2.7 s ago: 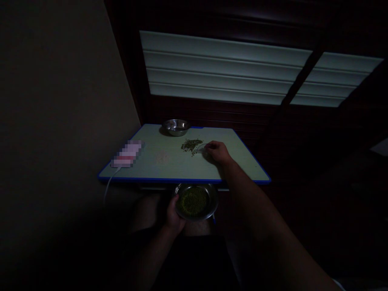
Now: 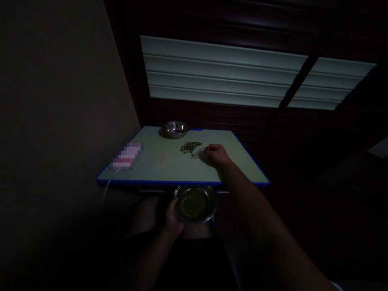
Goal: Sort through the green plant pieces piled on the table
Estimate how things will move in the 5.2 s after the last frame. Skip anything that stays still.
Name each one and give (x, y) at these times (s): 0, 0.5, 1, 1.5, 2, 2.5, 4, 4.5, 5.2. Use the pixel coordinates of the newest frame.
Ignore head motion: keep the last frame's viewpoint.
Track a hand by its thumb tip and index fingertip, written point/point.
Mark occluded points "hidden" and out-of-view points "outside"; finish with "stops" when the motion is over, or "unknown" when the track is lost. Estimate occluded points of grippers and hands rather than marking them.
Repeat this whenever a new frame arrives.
clear plastic scraper: (201, 153) (199, 153) (199, 153) (197, 152) (199, 153) (197, 152) (194, 157) (199, 154) (200, 155)

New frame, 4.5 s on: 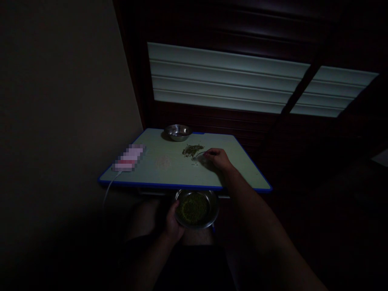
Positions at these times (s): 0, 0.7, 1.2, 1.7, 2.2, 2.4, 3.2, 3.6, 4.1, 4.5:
clear plastic scraper: (201, 158) (202, 159) (196, 160) (191, 165) (191, 175) (190, 178) (191, 165) (199, 154) stops
right hand: (204, 155)/(205, 156) (203, 158)/(206, 159) (201, 159)/(202, 161) (196, 167)/(199, 167) (197, 177)/(199, 177) (198, 180)/(199, 180) (198, 165)/(202, 166) (205, 155)/(203, 155) stops

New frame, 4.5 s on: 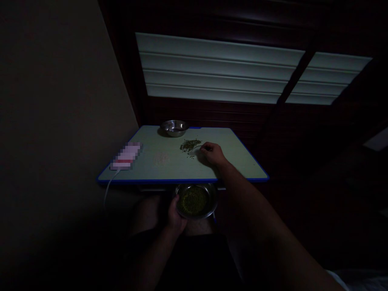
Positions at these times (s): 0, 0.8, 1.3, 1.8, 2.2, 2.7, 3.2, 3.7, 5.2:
clear plastic scraper: (195, 150) (197, 152) (195, 152) (194, 153) (194, 153) (191, 153) (189, 155) (191, 159) (197, 153)
right hand: (202, 150)/(200, 151) (201, 152)/(201, 154) (199, 152)/(200, 154) (199, 153)/(200, 155) (198, 154)/(198, 155) (197, 153)/(196, 154) (195, 156)/(193, 156) (197, 157)/(196, 157) (203, 152)/(203, 154)

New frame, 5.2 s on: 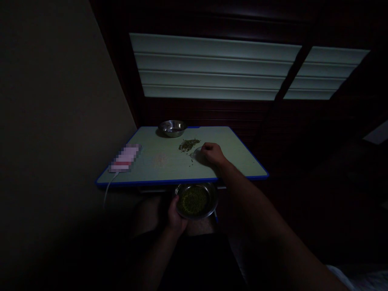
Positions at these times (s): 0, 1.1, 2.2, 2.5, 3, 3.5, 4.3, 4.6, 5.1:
right hand: (202, 152)/(202, 153) (203, 151)/(202, 152) (198, 154)/(198, 155) (196, 158)/(197, 158) (203, 150)/(201, 151) stops

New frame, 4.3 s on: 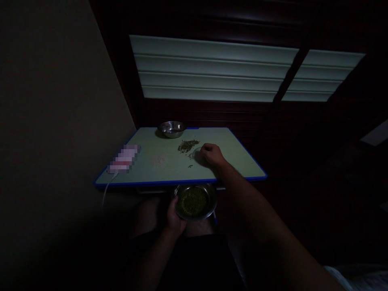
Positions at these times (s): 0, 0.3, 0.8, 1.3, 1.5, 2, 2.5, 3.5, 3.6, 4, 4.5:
clear plastic scraper: (196, 154) (194, 154) (194, 153) (191, 158) (193, 156) (194, 153) (195, 153) (192, 155) (192, 156) (190, 159) (194, 154)
right hand: (202, 152)/(201, 153) (200, 152)/(200, 154) (200, 153)/(200, 155) (196, 158)/(196, 158) (198, 156)/(199, 156) (200, 152)/(199, 154) (200, 153)/(200, 154) (197, 154)/(198, 156) (197, 155)/(197, 156) (195, 159)/(195, 159) (200, 153)/(200, 155)

